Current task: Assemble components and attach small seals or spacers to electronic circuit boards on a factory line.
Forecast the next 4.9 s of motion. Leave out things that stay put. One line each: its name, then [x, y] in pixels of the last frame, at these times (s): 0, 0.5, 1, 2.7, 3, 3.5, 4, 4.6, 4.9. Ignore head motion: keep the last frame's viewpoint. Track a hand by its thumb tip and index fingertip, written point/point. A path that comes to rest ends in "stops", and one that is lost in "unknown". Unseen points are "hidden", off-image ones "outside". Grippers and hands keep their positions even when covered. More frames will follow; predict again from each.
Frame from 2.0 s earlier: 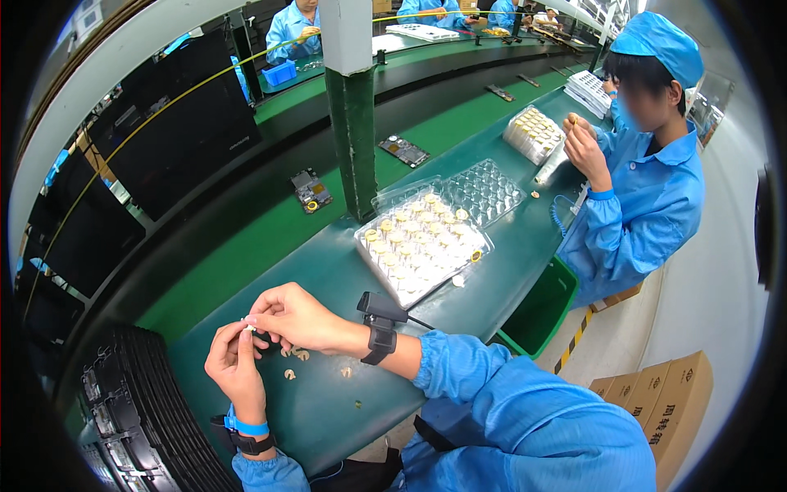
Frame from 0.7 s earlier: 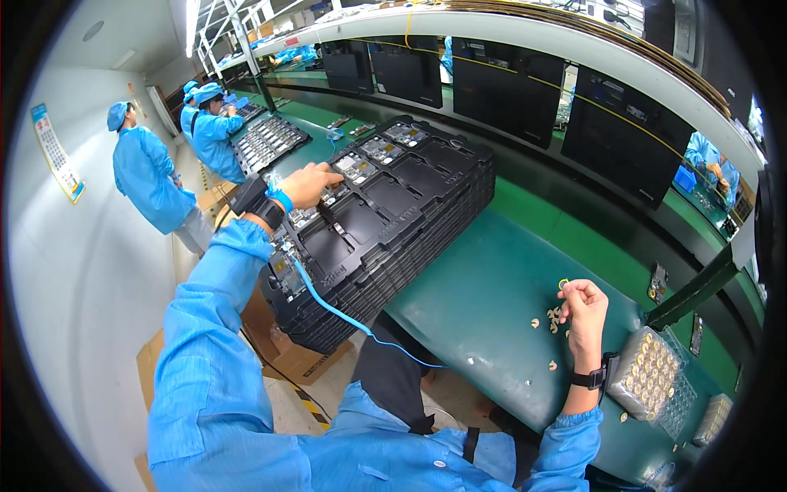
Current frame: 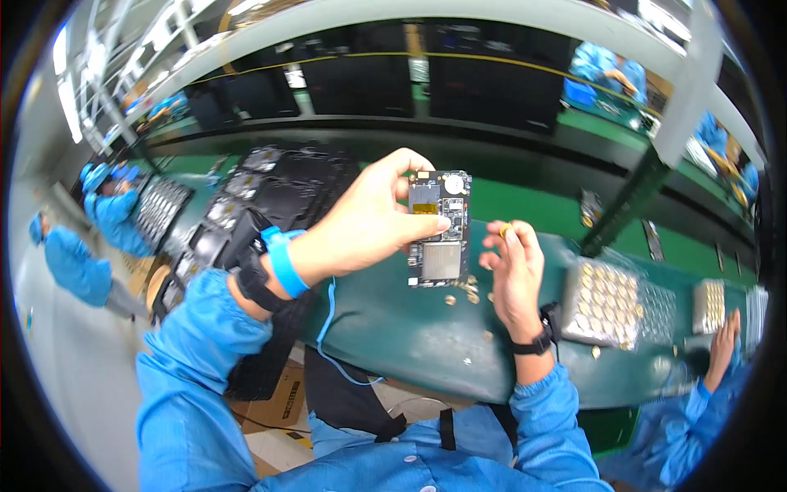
black circuit board with metal shield: [439, 229] [486, 264] [487, 245] [489, 218] [486, 220] [485, 217] [488, 218] [489, 211] [463, 195]
small yellow ring seal: [505, 231] [531, 223] [527, 222] [463, 241] [461, 243] [460, 241] [462, 244] [462, 239] [450, 223]
left hand: [441, 222]/[428, 183] [481, 240]/[486, 242] [458, 248]/[466, 252] [457, 235]/[466, 228] [454, 234]/[463, 227] [457, 235]/[463, 226] [455, 236]/[463, 228] [460, 238]/[466, 225] [449, 221]/[453, 213]
right hand: [509, 231]/[505, 229] [533, 227]/[533, 229] [525, 231]/[530, 229] [474, 255]/[473, 240] [471, 255]/[467, 238] [472, 253]/[468, 235] [472, 258]/[470, 240] [478, 237]/[491, 229] [463, 219]/[466, 217]

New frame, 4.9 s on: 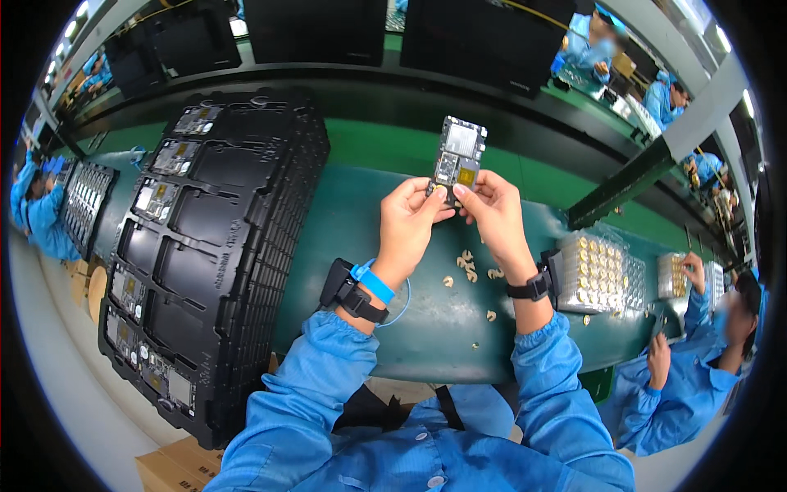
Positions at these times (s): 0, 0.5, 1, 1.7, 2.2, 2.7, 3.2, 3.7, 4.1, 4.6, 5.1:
black circuit board with metal shield: [457, 160] [465, 162] [475, 167] [477, 168] [519, 145] [524, 150] stops
small yellow ring seal: [438, 191] [443, 195] [453, 200] [454, 196] [506, 150] [515, 154] [526, 159] [539, 165] stops
black circuit board with metal shield: [127, 293] [127, 293] [127, 293] [127, 293] [127, 293] [117, 290] [104, 270] [480, 272] [477, 263] [474, 259] [473, 251]
left hand: [443, 190]/[445, 180] [442, 188]/[449, 184] [450, 198]/[456, 187] [449, 194]/[455, 184] [453, 194]/[455, 190] [451, 184]/[454, 184] [456, 186]/[456, 182] [485, 257]/[492, 260] [479, 253]/[479, 203] [476, 252]/[485, 246] [472, 239]/[476, 234]
right hand: [458, 187]/[459, 184] [462, 191]/[463, 188] [462, 194]/[466, 186] [468, 196]/[469, 190] [523, 151]/[526, 145] [141, 293]/[149, 274] [124, 263]/[125, 237] [485, 254]/[492, 232] [623, 285]/[628, 279] [627, 280]/[633, 278] [632, 293]/[634, 291]

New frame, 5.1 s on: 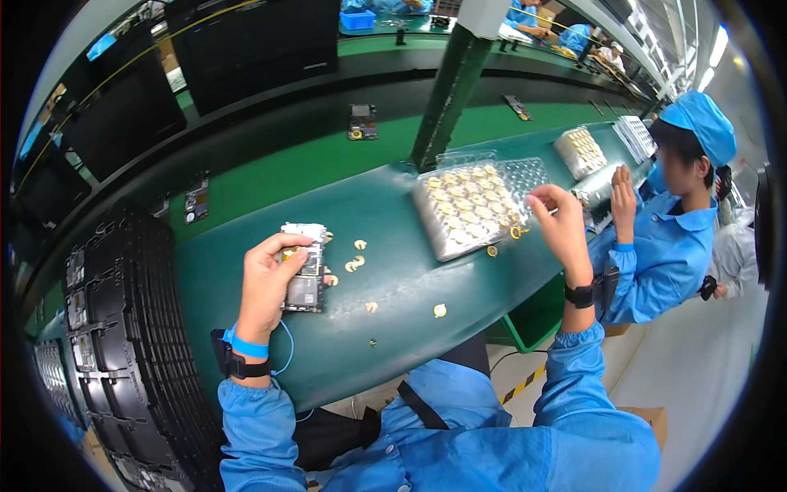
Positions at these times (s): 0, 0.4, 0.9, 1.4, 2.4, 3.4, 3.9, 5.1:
black circuit board with metal shield: [304, 267] [307, 269] [302, 259] [268, 254] [277, 255] [262, 255] [290, 263] [266, 243]
small yellow ring seal: [516, 231] [519, 229] [326, 239] [290, 240] [296, 247] [270, 233] [295, 247] [292, 266]
left hand: [307, 251]/[311, 243] [309, 253]/[315, 247] [313, 245]/[319, 236] [283, 242]/[287, 240] [295, 252]/[291, 240] [264, 236]/[273, 235] [285, 240]/[299, 241] [263, 238]/[243, 213]
right hand: [532, 199]/[535, 195] [514, 235]/[517, 220] [325, 247]/[330, 244] [299, 243]/[295, 243] [307, 255]/[315, 252] [320, 244]/[338, 244] [306, 241]/[301, 234] [297, 267]/[297, 265]

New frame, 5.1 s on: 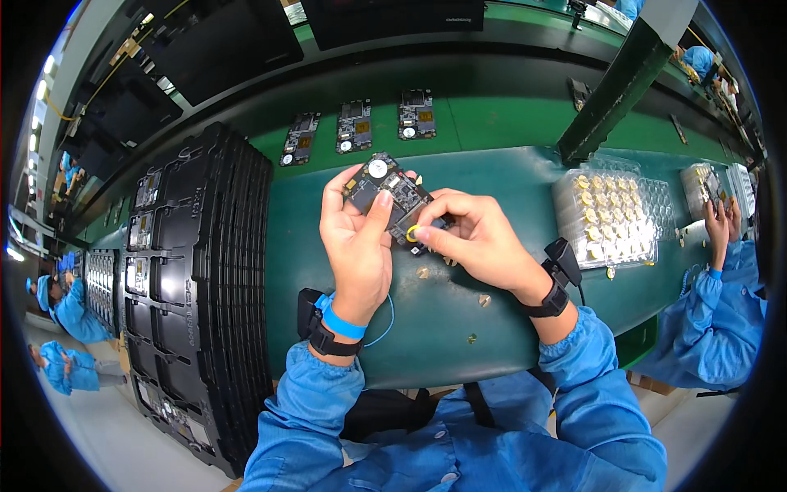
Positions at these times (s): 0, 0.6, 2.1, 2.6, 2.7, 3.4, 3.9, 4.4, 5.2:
black circuit board with metal shield: [396, 203] [440, 246] [445, 150] [445, 154] [438, 153] [428, 180] [457, 70] [484, 74] [586, 100]
small yellow ring seal: [414, 234] [439, 215] [428, 201] [425, 199] [419, 197] [423, 216] hidden hidden hidden
left hand: [390, 194]/[369, 161] [406, 243]/[407, 246] [422, 209]/[425, 188] [418, 206]/[419, 184] [412, 204]/[415, 182] [403, 191]/[417, 202] [403, 197]/[413, 202] [420, 203]/[429, 207] [417, 204]/[426, 207]
right hand: [422, 237]/[421, 234] [443, 222]/[450, 220] [437, 213]/[446, 205] [440, 209]/[444, 195] [435, 209]/[437, 190] [441, 200]/[454, 209] [458, 73]/[465, 68] [489, 72]/[502, 73] [489, 92]/[488, 89]

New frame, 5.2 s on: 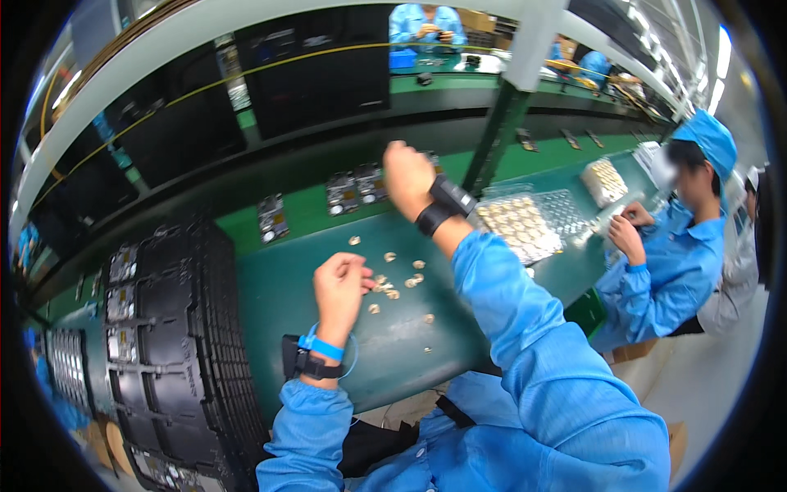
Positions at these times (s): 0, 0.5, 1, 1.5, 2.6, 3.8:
black circuit board with metal shield: [480, 147] [547, 154] [513, 157] [531, 150] stops
small yellow ring seal: hidden [550, 174] [541, 168] [531, 162] [531, 162] hidden
black circuit board with metal shield: [341, 192] [341, 192] [341, 192] [366, 182] [434, 235] [369, 269]
left hand: [358, 259]/[365, 261] [342, 251]/[348, 256] [353, 200]/[335, 198] [350, 185]/[340, 180] [385, 255]/[367, 215] [361, 269]/[358, 252]
right hand: [400, 161]/[399, 159] [555, 159]/[551, 165] [517, 158]/[527, 152] [558, 249]/[561, 221] [569, 291]/[577, 278] [373, 265]/[376, 261]

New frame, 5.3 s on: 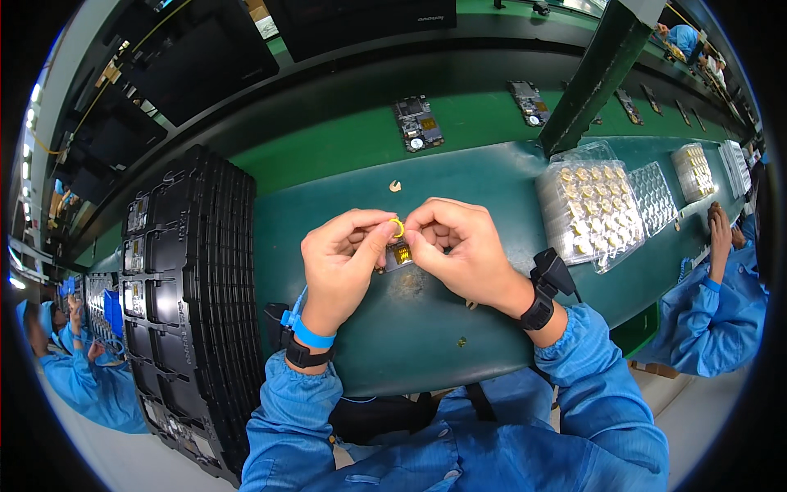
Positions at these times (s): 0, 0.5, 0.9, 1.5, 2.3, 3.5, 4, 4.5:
black circuit board with metal shield: [398, 253] [398, 253] [398, 253] [398, 253] [398, 253] [367, 211] [377, 193] [382, 186]
small yellow ring seal: [396, 229] [391, 218] [390, 216] [406, 226] [407, 228] [451, 179] [429, 201] [408, 220]
left hand: [387, 226]/[390, 216] [385, 221]/[398, 220] [380, 215]/[387, 220] [396, 226]/[402, 237] [395, 227]/[405, 234] [408, 201]/[385, 196] [400, 221]/[405, 187] [394, 217]/[405, 192]
right hand: [410, 239]/[410, 236] [423, 234]/[426, 231] [424, 222]/[430, 213] [414, 238]/[416, 232] [415, 235]/[415, 228] [462, 173]/[457, 175] [436, 203]/[434, 197] [420, 224]/[423, 214]

